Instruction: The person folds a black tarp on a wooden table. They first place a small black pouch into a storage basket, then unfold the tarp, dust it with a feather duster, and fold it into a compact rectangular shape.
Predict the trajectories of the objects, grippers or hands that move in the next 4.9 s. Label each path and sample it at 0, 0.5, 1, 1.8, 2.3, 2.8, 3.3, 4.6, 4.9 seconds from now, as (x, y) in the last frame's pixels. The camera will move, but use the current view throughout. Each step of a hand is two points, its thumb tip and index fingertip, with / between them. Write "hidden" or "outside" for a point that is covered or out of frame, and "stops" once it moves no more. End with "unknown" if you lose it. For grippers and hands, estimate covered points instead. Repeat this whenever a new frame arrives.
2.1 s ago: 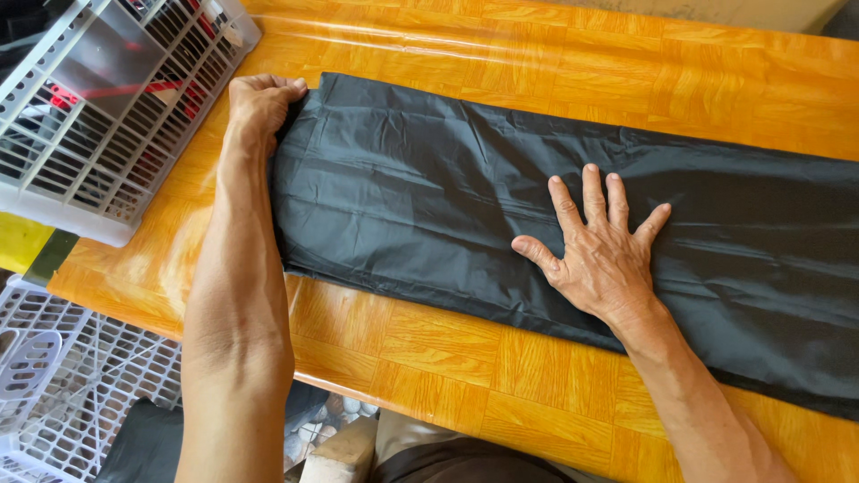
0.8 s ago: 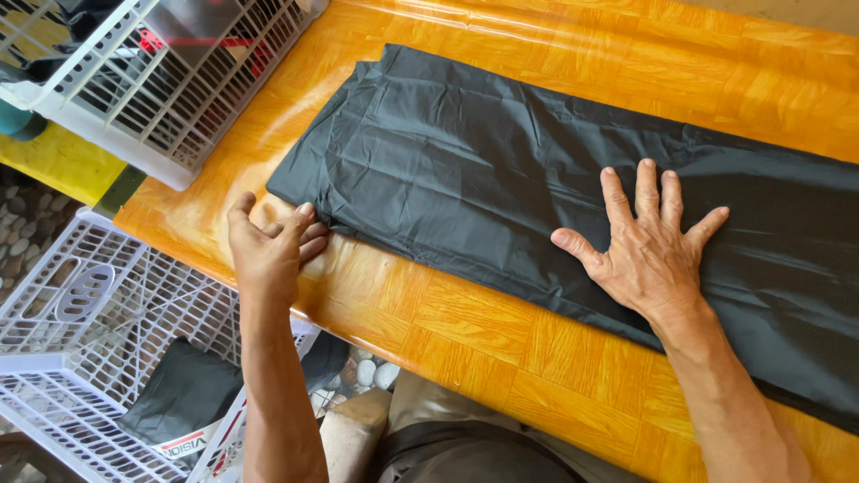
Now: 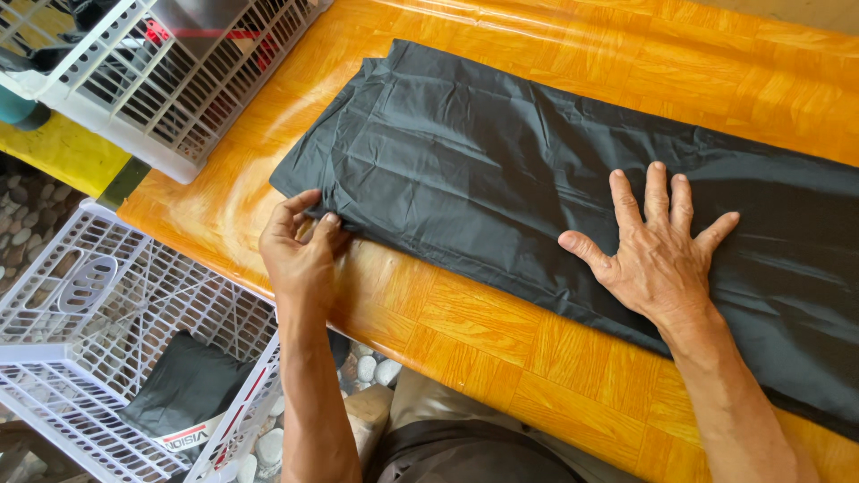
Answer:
black tarp: (658, 235) (657, 235) (658, 237) (658, 238) (661, 237) (657, 238) (660, 239) (618, 222) (618, 220)
left hand: (333, 221)/(322, 202) (337, 199)/(333, 209) (318, 217)/(323, 212) (326, 202)/(326, 196) (340, 202)/(337, 205) (326, 207)/(324, 215) (461, 220)/(427, 164) (632, 251)/(628, 160) (631, 252)/(629, 160)
right hand: (566, 250)/(617, 183) (567, 250)/(618, 183) (566, 249)/(618, 182) (566, 248)/(618, 182) (566, 248)/(619, 181) (567, 248)/(619, 180) (566, 248)/(621, 180) (756, 223)/(814, 182) outside

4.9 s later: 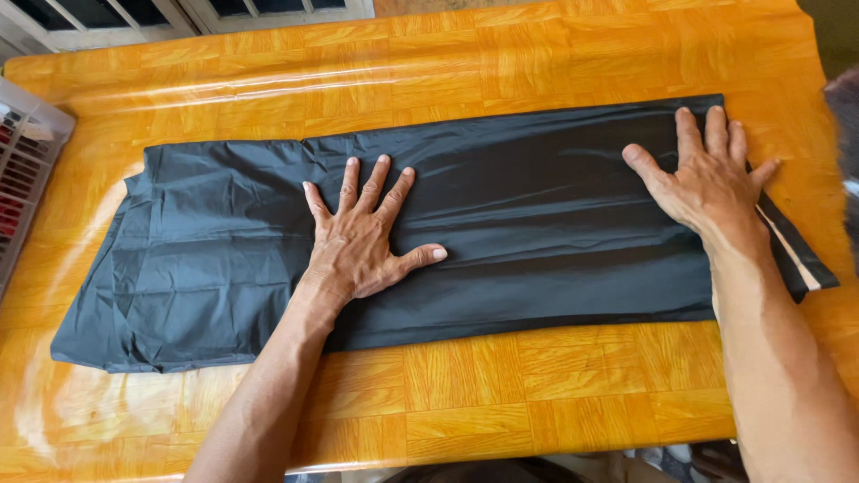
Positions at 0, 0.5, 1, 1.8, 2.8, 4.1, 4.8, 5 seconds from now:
black tarp: (432, 231) (439, 230) (462, 232) (466, 233) (469, 235) (477, 231) stops
left hand: (447, 259)/(413, 176) (562, 296)/(540, 191) (571, 315)/(560, 210) stops
right hand: (627, 154)/(682, 115) (635, 156)/(693, 119) (637, 208)/(676, 144) (835, 261)/(821, 249) (815, 304)/(806, 262) unknown

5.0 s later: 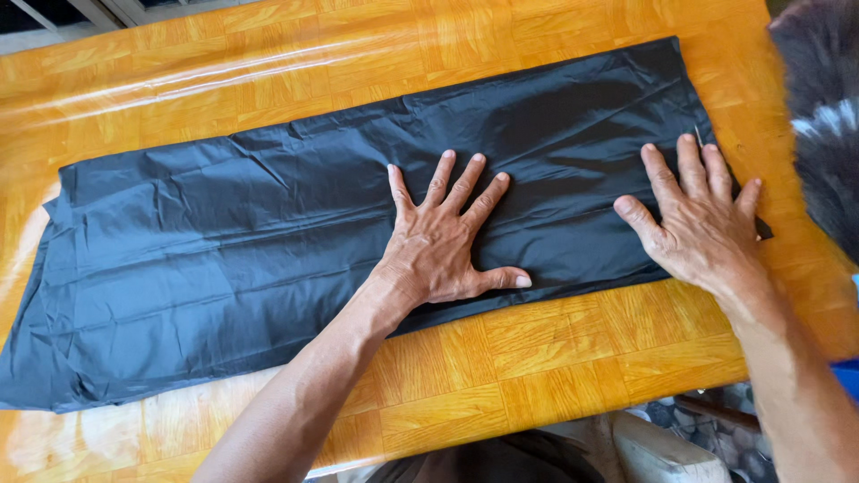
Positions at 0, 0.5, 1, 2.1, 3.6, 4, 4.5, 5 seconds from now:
black tarp: (434, 212) (431, 212) (427, 212) (401, 217) (397, 256) (400, 263) stops
left hand: (531, 291)/(507, 183) (530, 293)/(506, 185) (527, 290)/(505, 183) (441, 280)/(414, 230) (434, 302)/(410, 264) (434, 340)/(409, 268) (403, 344)/(377, 281) (391, 332)/(359, 260)
right hand: (620, 207)/(649, 155) (491, 127)/(510, 82) (771, 298)/(734, 274) (511, 204)/(517, 190) (433, 254)/(441, 269) (444, 277)/(449, 296) (441, 287)/(443, 298) (444, 298)/(432, 312)

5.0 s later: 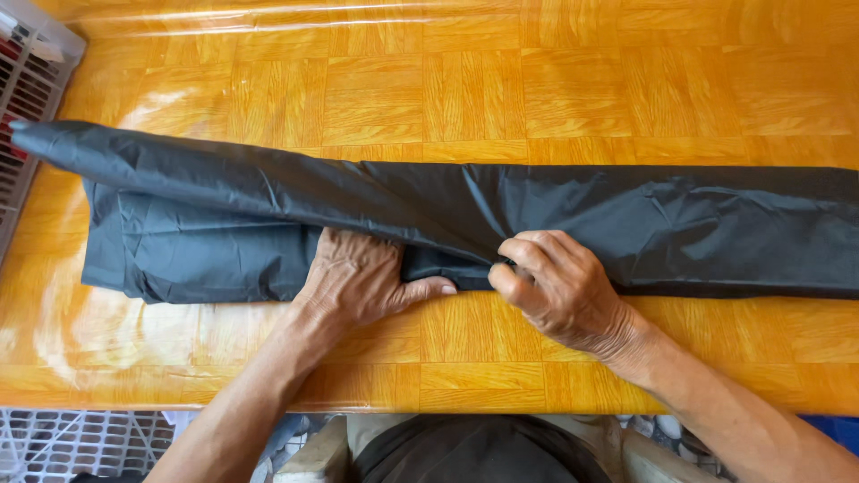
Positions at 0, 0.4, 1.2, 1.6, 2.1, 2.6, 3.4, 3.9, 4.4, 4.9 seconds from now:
left hand: (445, 292)/(424, 218) (449, 291)/(427, 213) (357, 278)/(343, 221) (344, 267)/(315, 256) (477, 267)/(482, 251) (471, 276)/(478, 266) (486, 284)/(478, 270) (486, 288)/(479, 273) (477, 282)/(483, 267) (478, 290)/(483, 270)
right hand: (516, 265)/(499, 277) (494, 283)/(500, 277) (486, 285)/(498, 282) (486, 282)/(497, 279) (494, 279)/(496, 279) (489, 283)/(495, 263) (585, 290)/(567, 281) (806, 205)/(821, 197) (739, 159)/(793, 121) (444, 213)/(445, 163)

